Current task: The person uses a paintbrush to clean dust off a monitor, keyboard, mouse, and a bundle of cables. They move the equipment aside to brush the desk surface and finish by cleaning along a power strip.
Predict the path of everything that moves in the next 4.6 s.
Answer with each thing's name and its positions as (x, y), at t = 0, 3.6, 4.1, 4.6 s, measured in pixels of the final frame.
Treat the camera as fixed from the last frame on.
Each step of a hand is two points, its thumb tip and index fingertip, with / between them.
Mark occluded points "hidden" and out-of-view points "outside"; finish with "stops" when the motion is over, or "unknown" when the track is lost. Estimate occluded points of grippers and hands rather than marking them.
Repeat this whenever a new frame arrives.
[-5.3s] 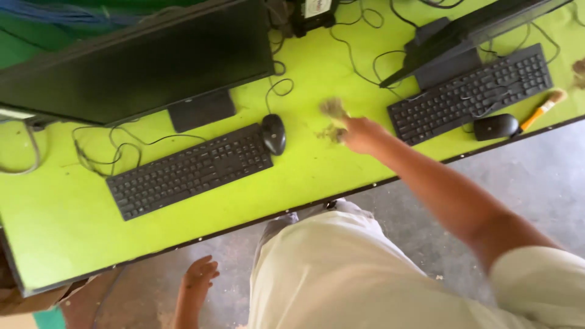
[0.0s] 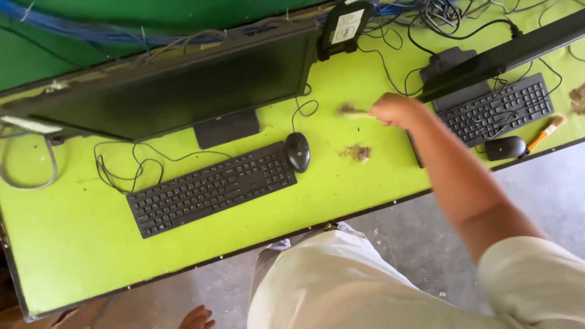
yellow paintbrush with green band: (362, 112) (370, 128) (360, 141) (367, 150)
right hand: (372, 108)/(378, 114) (369, 138)/(371, 130) (377, 149)/(369, 148) (375, 165)/(369, 164)

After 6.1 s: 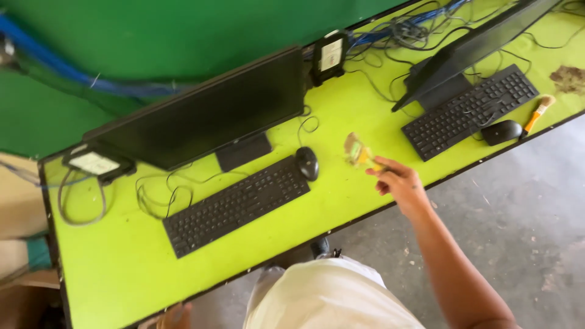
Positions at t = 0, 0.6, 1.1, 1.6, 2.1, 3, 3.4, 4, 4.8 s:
yellow paintbrush with green band: (367, 159) (369, 145) (371, 168) (396, 140) (358, 1) outside (315, 29) (400, 3) (327, 35)
bundle of blue cables: (160, 90) (160, 90) (160, 90) (160, 90) (160, 90) (263, 85) (267, 88) (268, 91) (262, 94)
beige power strip: hidden hidden hidden (282, 86) (282, 86) (282, 86) (282, 86) (325, 64) (314, 60)
right hand: (383, 174)/(378, 160) (384, 160)/(386, 148) (386, 180)/(388, 171) (410, 140)/(411, 139) outside (357, 11)/(372, 6) (317, 25)/(322, 24) outside (340, 43)/(343, 45)

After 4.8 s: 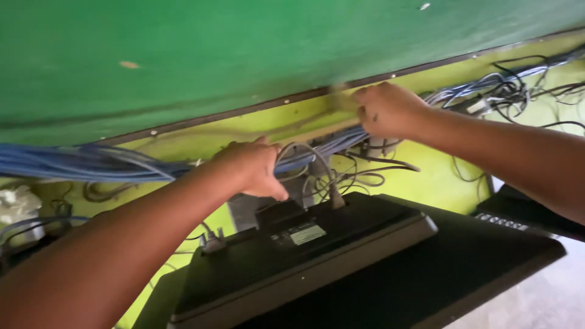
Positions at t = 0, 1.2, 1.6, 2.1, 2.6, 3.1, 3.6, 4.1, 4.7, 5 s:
yellow paintbrush with green band: (347, 97) (393, 87) (413, 86) (393, 94) (399, 96) (449, 79) (424, 86) (289, 98) (427, 87) (261, 118)
bundle of blue cables: (233, 166) (242, 162) (246, 166) (259, 165) (264, 158) (248, 168) (242, 165) (242, 160) (249, 134) (229, 132)
beige power strip: (324, 132) (329, 123) (337, 129) (337, 128) (342, 124) (347, 130) (341, 130) (321, 128) (323, 137) (323, 137)
left hand: (282, 200)/(276, 155) (286, 194)/(282, 159) (294, 196)/(290, 156) (296, 192)/(306, 154) (301, 189)/(307, 154) (295, 193)/(294, 162) (288, 192)/(291, 165) (278, 188)/(274, 149) (263, 154)/(252, 127) (216, 139)/(216, 139)
right hand: (365, 117)/(366, 117) (393, 84)/(405, 82) (417, 86)/(432, 86) (396, 102)/(416, 90) (410, 91)/(412, 88) (468, 80)/(469, 73) (429, 91)/(438, 87) (312, 100)/(314, 98) (433, 91)/(450, 87) (289, 115)/(292, 118)

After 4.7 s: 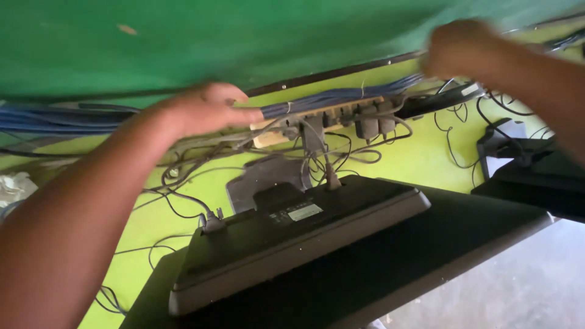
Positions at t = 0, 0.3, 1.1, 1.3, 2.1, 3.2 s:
yellow paintbrush with green band: (424, 68) (256, 93) (500, 56) (419, 77) hidden (291, 94)
bundle of blue cables: (242, 113) (221, 111) (239, 99) (242, 96) (233, 96) (227, 97)
left hand: (258, 130)/(246, 103) (208, 116)/(209, 115) (211, 108)/(217, 102) (209, 111)/(218, 99) (205, 110)/(211, 104) (204, 105)/(206, 102)
right hand: (430, 72)/(447, 68) (285, 90)/(288, 94) (508, 65)/(516, 60) (435, 78)/(442, 79) (399, 98)/(399, 93) (331, 87)/(329, 84)

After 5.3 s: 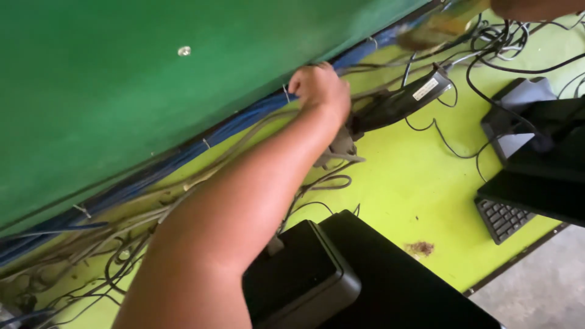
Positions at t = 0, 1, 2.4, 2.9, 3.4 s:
yellow paintbrush with green band: (448, 25) (378, 57) (414, 170) (418, 118) (424, 53)
beige power strip: hidden (224, 156) (224, 136) (218, 149) (215, 151)
left hand: (336, 101)/(329, 95) (312, 141)/(309, 139) (310, 120)/(310, 108) (322, 96)/(321, 96) (333, 76)/(338, 62)
right hand: (555, 34)/(527, 34) (407, 44)/(420, 48) (456, 174)/(451, 161) unknown

